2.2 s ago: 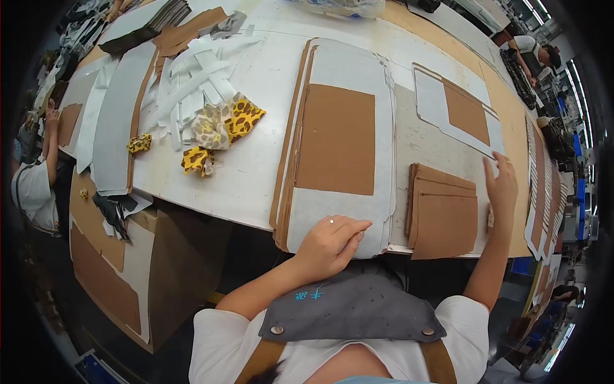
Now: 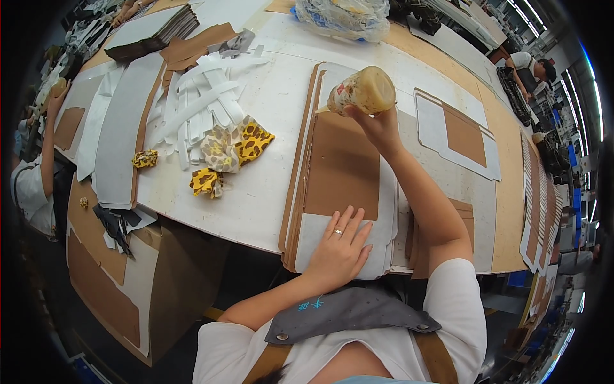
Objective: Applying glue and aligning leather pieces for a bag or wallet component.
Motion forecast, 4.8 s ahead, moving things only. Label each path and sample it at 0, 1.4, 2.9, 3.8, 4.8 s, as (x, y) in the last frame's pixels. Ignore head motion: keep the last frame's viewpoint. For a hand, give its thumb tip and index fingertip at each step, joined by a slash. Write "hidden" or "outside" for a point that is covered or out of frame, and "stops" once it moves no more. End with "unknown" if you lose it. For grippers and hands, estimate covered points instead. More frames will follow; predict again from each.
glue squeeze bottle: (361, 93) (448, 115) (502, 247) stops
grey panels with brown leather patch: (342, 171) (342, 171) (341, 162) (283, 130) (446, 150)
right hand: (344, 110)/(358, 83) (465, 111)/(429, 111) (362, 257)/(362, 252) (375, 141)/(362, 131) (497, 181)/(496, 180)

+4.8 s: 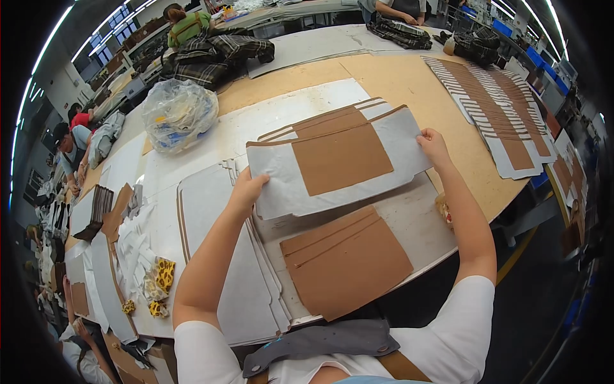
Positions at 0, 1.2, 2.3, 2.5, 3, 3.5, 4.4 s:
grey panels with brown leather patch: (338, 158) (339, 149) (339, 149) (340, 148) (341, 145) stops
left hand: (266, 177)/(267, 168) (272, 170)/(263, 161) stops
right hand: (415, 138)/(414, 138) (408, 125)/(408, 124) (406, 123)/(406, 119) (404, 124)/(408, 118) (405, 121)/(408, 118) (405, 119)/(407, 116) (400, 110)/(403, 108)

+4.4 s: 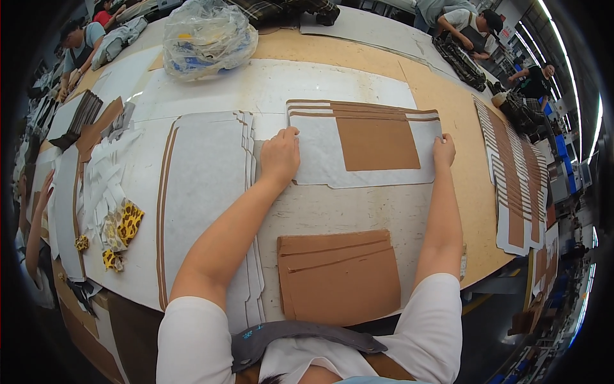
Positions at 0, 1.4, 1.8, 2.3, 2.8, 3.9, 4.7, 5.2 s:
glue squeeze bottle: (463, 261) hidden (458, 260) (263, 157) (184, 126) (179, 89) (171, 111) (173, 102)
left hand: (296, 140)/(295, 133) (265, 278)/(269, 261) (170, 259)/(172, 248) (170, 216)/(170, 204) (169, 217)/(166, 201) (172, 221)/(172, 203) stops
right hand: (437, 137)/(440, 136) (439, 236)/(457, 219) (459, 242)/(463, 242) (315, 134)/(295, 137) (213, 113)/(224, 116) (184, 85)/(208, 73) (181, 98)/(199, 97) (181, 91)/(201, 88)

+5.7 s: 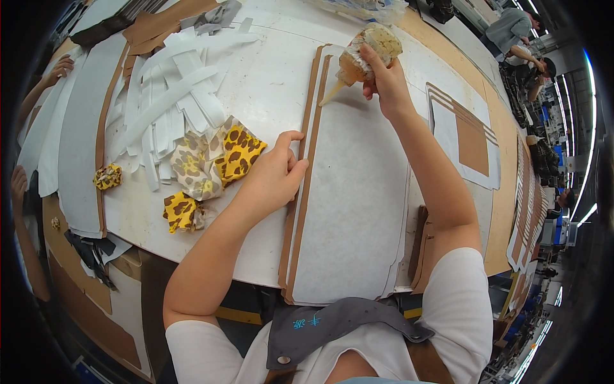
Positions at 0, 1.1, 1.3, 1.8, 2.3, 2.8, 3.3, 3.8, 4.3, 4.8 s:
glue squeeze bottle: (368, 55) (364, 112) (362, 128) (359, 164) (346, 208) (331, 259) (394, 148) (396, 40) (386, 29) (380, 45)
right hand: (365, 45)/(365, 53) (361, 102)/(361, 103) (362, 116)/(360, 116) (360, 151)/(358, 144) (342, 202)/(344, 182) (324, 277)/(331, 232) (420, 129)/(381, 130) (391, 30)/(390, 35) (378, 20)/(378, 26) (375, 36)/(374, 43)

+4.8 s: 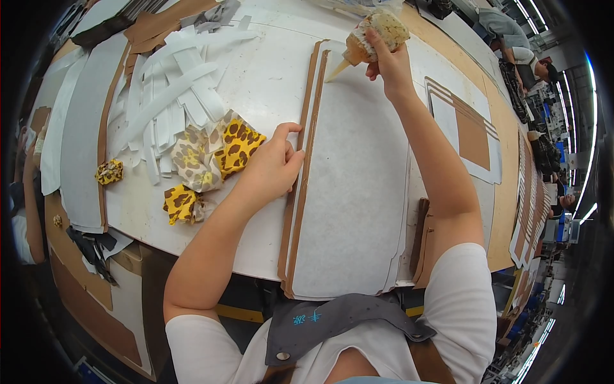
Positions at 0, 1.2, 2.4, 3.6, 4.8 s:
glue squeeze bottle: (375, 38) (354, 183) (531, 146) (496, 253) (496, 253)
brown leather rectangle: (426, 254) (426, 254) (426, 254) (426, 254) (543, 260)
left hand: (300, 154)/(300, 133) (303, 151)/(300, 131) (291, 130)/(290, 115) (359, 192)/(367, 153) (429, 272)/(438, 253)
right hand: (370, 30)/(370, 38) (346, 186)/(349, 168) (543, 158)/(527, 129) (426, 264)/(438, 249) (544, 225)/(546, 214)

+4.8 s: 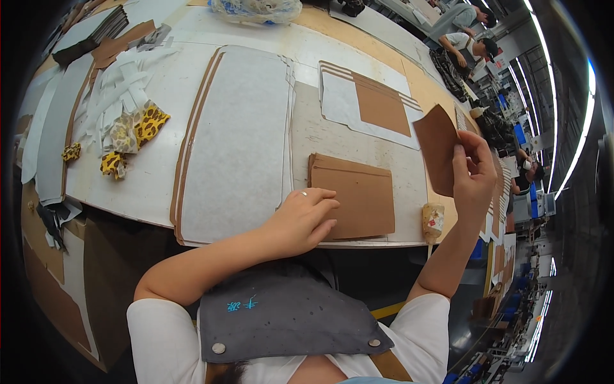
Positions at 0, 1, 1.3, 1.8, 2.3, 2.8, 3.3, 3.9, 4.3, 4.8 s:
brown leather rectangle: (438, 150) (255, 149) (234, 137) stops
left hand: (332, 227)/(337, 206) (232, 200)/(229, 184) (235, 200)/(228, 169) (237, 198)/(228, 170) (235, 199)/(225, 173) (234, 198)/(223, 174) (238, 199)/(226, 172) (234, 201)/(226, 178) stops
right hand: (460, 146)/(459, 134) (298, 100)/(295, 97) (254, 85)/(251, 82) (243, 87)/(240, 83) (239, 92)/(237, 89) (240, 95)/(237, 83) (243, 95)/(240, 81) (236, 145)/(222, 136) (234, 149)/(220, 137) (240, 149)/(219, 138)

